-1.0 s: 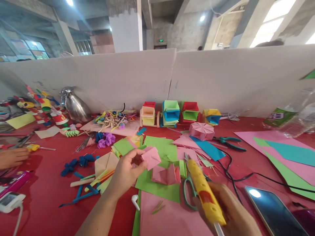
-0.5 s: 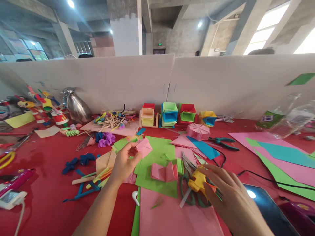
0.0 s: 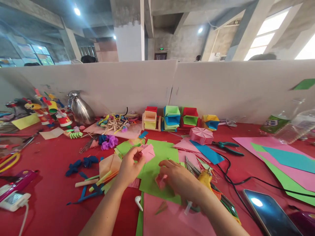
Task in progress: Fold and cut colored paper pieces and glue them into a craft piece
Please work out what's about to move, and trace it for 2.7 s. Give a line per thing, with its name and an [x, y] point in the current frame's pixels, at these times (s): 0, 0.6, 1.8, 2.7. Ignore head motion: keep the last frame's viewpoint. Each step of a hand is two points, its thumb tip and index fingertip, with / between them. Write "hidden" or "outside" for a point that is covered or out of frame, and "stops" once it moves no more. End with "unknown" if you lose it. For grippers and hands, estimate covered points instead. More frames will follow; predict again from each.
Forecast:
small folded pink paper piece: [148, 153] [160, 161] [163, 164] [164, 163]
joined pink folded paper boxes: [162, 180] [172, 185] [172, 186] [172, 183]
left hand: [145, 156]/[146, 152] [159, 167]/[160, 164] [168, 177]/[165, 172] [167, 176]/[167, 175]
right hand: [169, 175]/[163, 180] [177, 176]/[171, 186] [178, 174]/[176, 174] [179, 169]/[176, 167]

